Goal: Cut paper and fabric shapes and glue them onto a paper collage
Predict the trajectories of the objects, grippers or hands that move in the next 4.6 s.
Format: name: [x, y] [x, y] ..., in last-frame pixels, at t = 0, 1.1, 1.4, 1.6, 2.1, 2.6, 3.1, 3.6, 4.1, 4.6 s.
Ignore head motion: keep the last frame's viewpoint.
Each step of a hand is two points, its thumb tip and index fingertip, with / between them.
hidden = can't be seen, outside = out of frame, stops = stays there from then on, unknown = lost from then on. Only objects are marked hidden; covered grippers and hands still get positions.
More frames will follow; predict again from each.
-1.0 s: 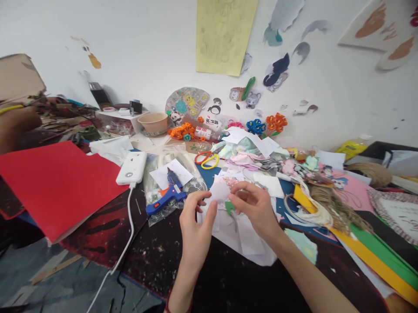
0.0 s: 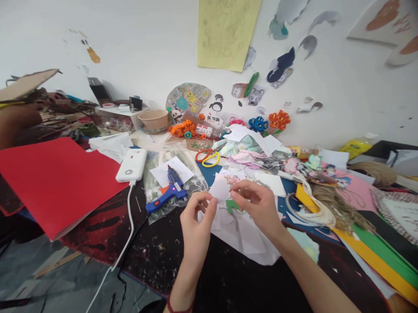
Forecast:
round white paper cutout: [221, 189] [224, 194] [223, 190] [223, 188] [220, 203] [220, 204] [221, 207] [222, 203] [221, 200] [220, 199]
small white paper square: [217, 191] [214, 197] [211, 205] [210, 213] [210, 220] stops
left hand: [214, 200]/[213, 200] [217, 206]/[222, 203] [215, 205]/[221, 202] [212, 202]/[212, 199] [213, 200]/[211, 210] [214, 201]/[213, 212] [211, 198]/[213, 214] [168, 200]/[167, 196] [168, 195]/[163, 185] [166, 200]/[165, 185]
right hand: [231, 192]/[231, 193] [226, 200]/[233, 205] [228, 198]/[230, 201] [231, 196]/[231, 198] [238, 210]/[228, 207] [236, 212]/[231, 205] [241, 215]/[233, 205] [242, 210]/[235, 204] [239, 206]/[233, 201] [239, 204]/[232, 201]

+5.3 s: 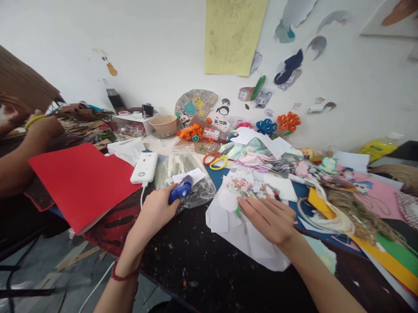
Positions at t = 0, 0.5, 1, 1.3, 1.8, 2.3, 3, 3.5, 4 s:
blue hot glue gun: [181, 190] [188, 204] [183, 206] [154, 202] [176, 216] [188, 223] [193, 222] [191, 220] [190, 217]
round white paper cutout: [228, 200] [218, 164] [196, 171] [198, 170] [223, 198] [224, 201] [223, 199] [222, 198] [222, 203]
glue-stained white paper sheet: [189, 178] [189, 178] [192, 191] stops
left hand: [177, 196]/[178, 185] [169, 210]/[179, 194] [168, 213]/[175, 199] [159, 210]/[155, 208] [175, 230]/[177, 228] [181, 236]/[181, 229] [187, 241]/[183, 226] [186, 234]/[184, 226] [184, 231]/[184, 223]
right hand: [244, 204]/[240, 202] [218, 171]/[222, 173] [196, 177]/[203, 179] [200, 178]/[206, 179] [237, 200]/[233, 200] [237, 204]/[234, 204] [236, 207]/[233, 208] stops

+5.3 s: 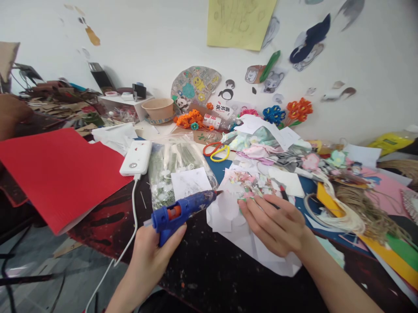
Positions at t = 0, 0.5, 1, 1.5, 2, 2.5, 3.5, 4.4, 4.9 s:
blue hot glue gun: [181, 211] [180, 213] [180, 217] [180, 219] [182, 223] [182, 226] [186, 231] [189, 232] [191, 233]
left hand: [177, 222]/[178, 230] [177, 223]/[182, 219] [178, 227]/[183, 220] [179, 230]/[182, 223] [178, 234]/[183, 233] [178, 238]/[181, 240] [182, 244]/[183, 246] [185, 244]/[186, 247] [185, 246]/[183, 244]
right hand: [242, 207]/[241, 210] [243, 205]/[242, 208] [246, 205]/[243, 207] [247, 203]/[244, 207] [248, 203]/[246, 206] [248, 203]/[247, 207] stops

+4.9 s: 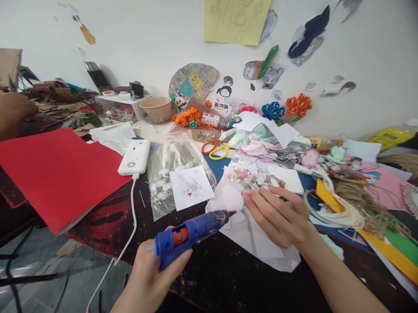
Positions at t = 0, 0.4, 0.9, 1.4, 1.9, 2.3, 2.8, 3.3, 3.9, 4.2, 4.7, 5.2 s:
blue hot glue gun: [190, 231] [191, 229] [194, 227] [196, 226] [195, 223] [193, 221] [186, 212] [190, 219] [191, 216] [189, 209] [194, 226] [190, 208]
left hand: [183, 244]/[182, 242] [187, 241]/[185, 250] [187, 242]/[186, 250] [190, 239]/[184, 253] [190, 237]/[189, 245] [190, 234]/[186, 249] [181, 225]/[184, 233] [186, 232]/[187, 241] [186, 229]/[189, 234] [185, 222]/[188, 225] [188, 239]/[187, 248] [184, 221]/[185, 230]

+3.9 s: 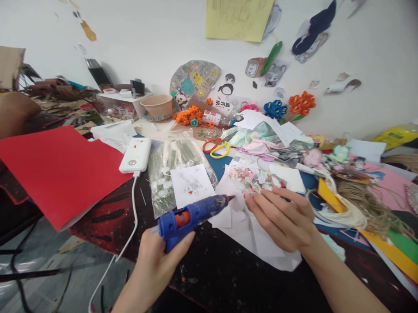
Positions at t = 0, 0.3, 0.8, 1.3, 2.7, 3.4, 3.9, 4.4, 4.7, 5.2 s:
blue hot glue gun: [191, 215] [189, 207] [194, 224] [191, 206] [190, 201] [199, 213] [197, 209] [188, 194] [169, 191] [182, 192]
round white paper cutout: [236, 200] [236, 199] [237, 197] [237, 196] [237, 196] [237, 195] [237, 196] [239, 196] [243, 199] [245, 181]
left hand: [187, 228]/[189, 232] [185, 220]/[188, 223] [188, 237]/[188, 246] [185, 219]/[185, 228] [186, 216]/[185, 225] [194, 227]/[198, 227] [190, 223]/[193, 226] [185, 211]/[178, 232] [171, 207]/[165, 220] [176, 203]/[172, 186]
right hand: [250, 201]/[248, 204] [250, 201]/[248, 204] [252, 202]/[248, 203] [251, 200]/[249, 202] [251, 199]/[250, 203] [251, 199]/[249, 201] [251, 198]/[249, 202] [255, 199]/[251, 203] [257, 197]/[251, 204] [260, 179]/[260, 184]

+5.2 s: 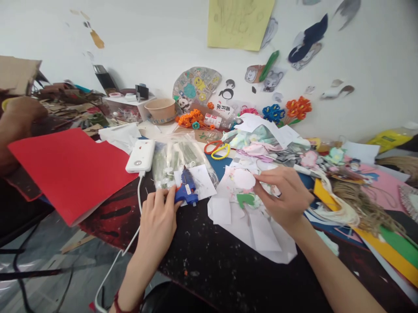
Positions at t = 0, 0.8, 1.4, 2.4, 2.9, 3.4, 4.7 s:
round white paper cutout: [244, 179] [246, 217] [221, 209] [220, 210] [219, 209] [218, 206] [232, 184]
small white paper square: [221, 210] [221, 210] [221, 210] [221, 210] [221, 210] [217, 206] [227, 188]
left hand: [180, 201]/[176, 185] [201, 226]/[211, 220] [197, 227]/[208, 220] [198, 225]/[207, 217] [209, 226]/[216, 217] [216, 230]/[224, 217] [231, 200]/[226, 197]
right hand: [258, 178]/[257, 182] [258, 228]/[263, 228] [233, 213]/[236, 212] [230, 210]/[233, 209] [229, 211]/[232, 209] [228, 208]/[232, 208] [240, 200]/[242, 194]

